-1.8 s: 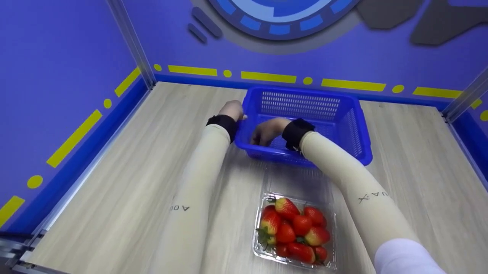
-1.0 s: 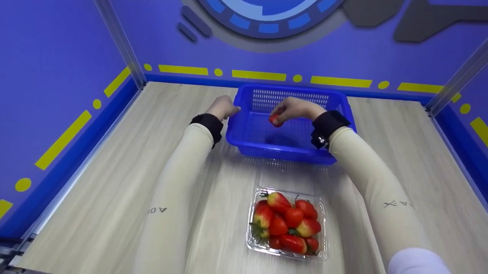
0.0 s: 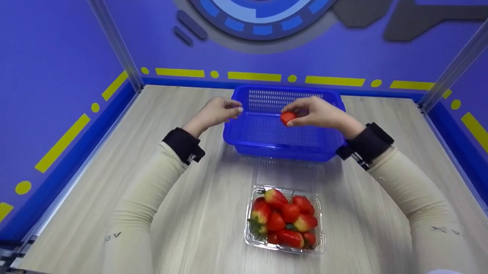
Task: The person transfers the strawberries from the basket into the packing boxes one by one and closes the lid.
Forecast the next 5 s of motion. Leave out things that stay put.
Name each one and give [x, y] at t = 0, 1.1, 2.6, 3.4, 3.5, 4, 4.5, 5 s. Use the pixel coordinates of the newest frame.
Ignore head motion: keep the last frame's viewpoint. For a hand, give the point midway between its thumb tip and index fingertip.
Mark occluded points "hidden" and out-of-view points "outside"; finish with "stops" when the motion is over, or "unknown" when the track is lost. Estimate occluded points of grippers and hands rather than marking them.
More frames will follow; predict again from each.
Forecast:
red strawberry: [287, 118] [299, 196] [260, 234] [266, 230] stops
clear plastic clamshell box: [284, 216] [284, 216] [284, 216] [284, 216] [284, 216] [284, 216] [283, 217] [284, 229]
left hand: [245, 111] [257, 163] [251, 203] [251, 194] [249, 186] [254, 185] [258, 186] [257, 193]
right hand: [288, 123] [300, 200] [267, 240] [271, 225] [290, 195] [320, 187] [315, 187] [317, 194]

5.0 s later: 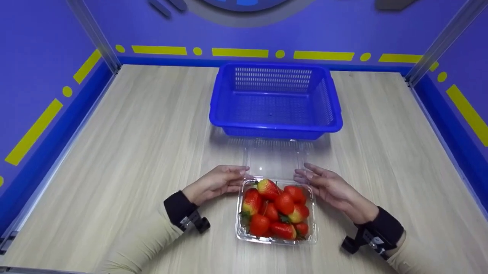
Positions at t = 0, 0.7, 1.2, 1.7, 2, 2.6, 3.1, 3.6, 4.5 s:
clear plastic clamshell box: [275, 209] [275, 209] [275, 192] [275, 178] stops
left hand: [248, 174] [249, 171] [251, 159] [250, 150] [250, 147] [246, 151] [243, 154] [248, 157] [240, 180]
right hand: [307, 172] [306, 169] [306, 157] [305, 148] [306, 148] [307, 154] [307, 158] [300, 174] [300, 175]

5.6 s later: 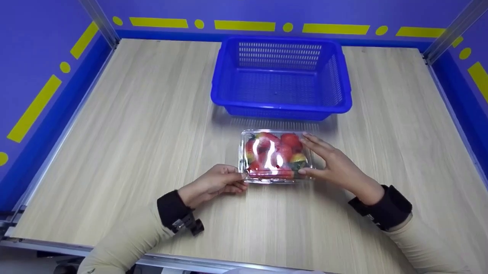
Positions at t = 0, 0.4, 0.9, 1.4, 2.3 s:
left hand: [249, 182] [247, 181] [275, 166] unknown
right hand: [303, 157] [303, 158] [303, 158] [303, 158] [312, 183]

